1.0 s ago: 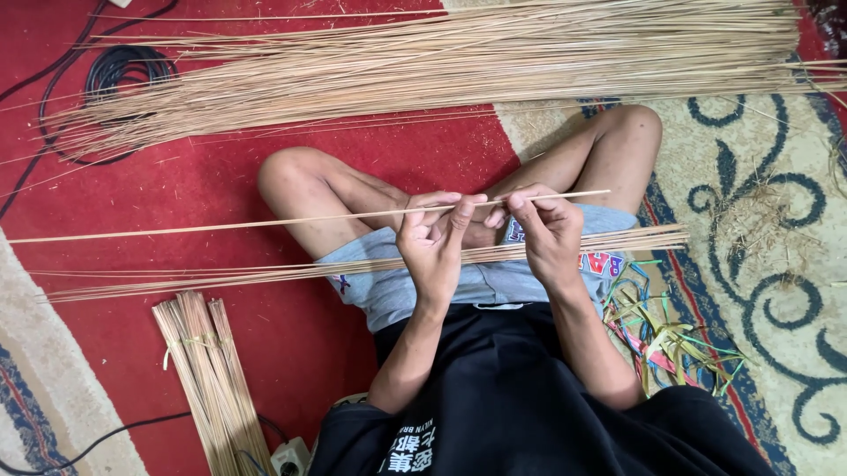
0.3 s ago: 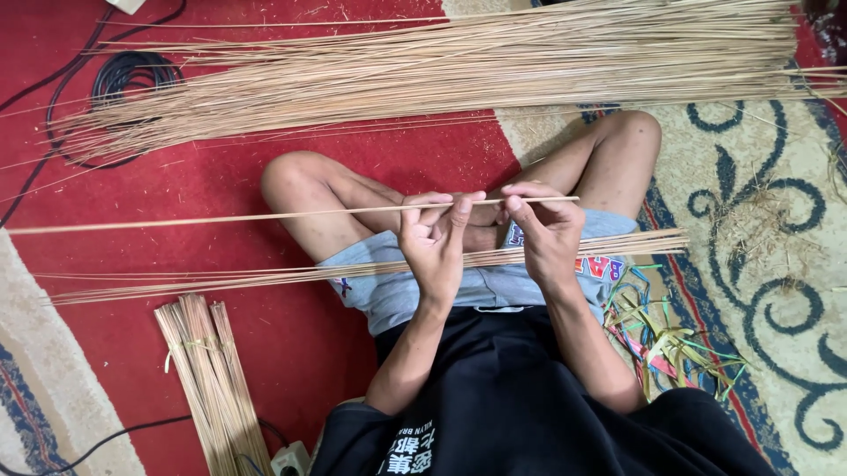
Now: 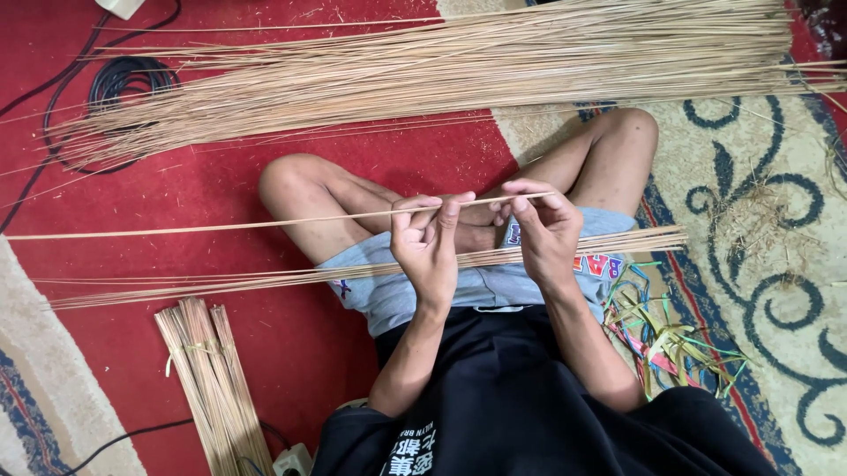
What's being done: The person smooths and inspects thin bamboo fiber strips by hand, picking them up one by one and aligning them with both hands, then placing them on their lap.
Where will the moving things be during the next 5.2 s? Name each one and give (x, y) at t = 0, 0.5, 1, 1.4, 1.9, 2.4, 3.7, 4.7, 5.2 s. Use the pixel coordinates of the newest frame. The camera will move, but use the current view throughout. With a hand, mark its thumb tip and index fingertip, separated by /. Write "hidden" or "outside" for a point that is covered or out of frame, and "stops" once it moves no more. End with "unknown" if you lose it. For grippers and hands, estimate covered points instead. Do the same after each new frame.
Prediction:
thin bamboo strip: (281, 222) (274, 233) (275, 229) (278, 220) (280, 221) (280, 221) (279, 224) (279, 241) (280, 240)
left hand: (456, 200)/(441, 204) (450, 198)/(437, 206) (444, 197)/(434, 203) (438, 197)/(428, 203) (443, 196)/(431, 202) (445, 195)/(433, 201) (436, 194)/(424, 198) (445, 198)/(433, 206) (442, 198)/(430, 204)
right hand: (515, 197)/(508, 186) (539, 188)/(526, 189) (534, 187)/(524, 185) (527, 197)/(520, 186) (534, 192)/(523, 200) (531, 194)/(520, 200) (497, 193)/(491, 223) (534, 186)/(529, 187) (534, 185)/(528, 186)

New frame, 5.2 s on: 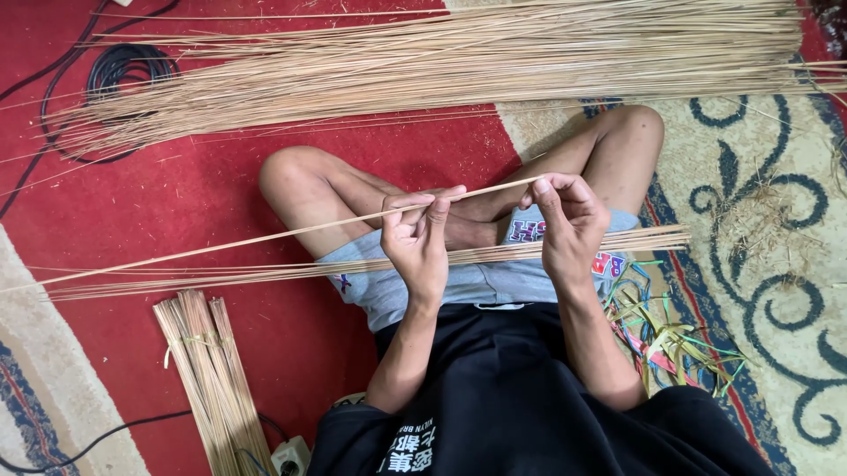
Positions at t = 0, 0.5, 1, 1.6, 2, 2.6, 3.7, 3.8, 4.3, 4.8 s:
thin bamboo strip: (281, 235) (285, 229) (276, 215) (272, 213) (276, 206) (279, 217) (274, 217) (273, 219) (295, 210) (313, 224)
left hand: (446, 194)/(433, 200) (449, 194)/(438, 200) (433, 191)/(423, 197) (473, 201)/(455, 205) (473, 199)/(457, 205) (462, 198)/(446, 204) (470, 199)/(452, 197) (458, 197)/(447, 195) (420, 200)/(431, 195) (436, 198)/(455, 197)
right hand: (539, 182)/(533, 183) (538, 189)/(532, 198) (513, 199)/(515, 175) (544, 185)/(522, 200) (562, 171)/(533, 209) (520, 204)/(516, 201) (519, 199)/(523, 193) (524, 194)/(522, 190) (542, 190)/(549, 185) (538, 188)/(538, 187)

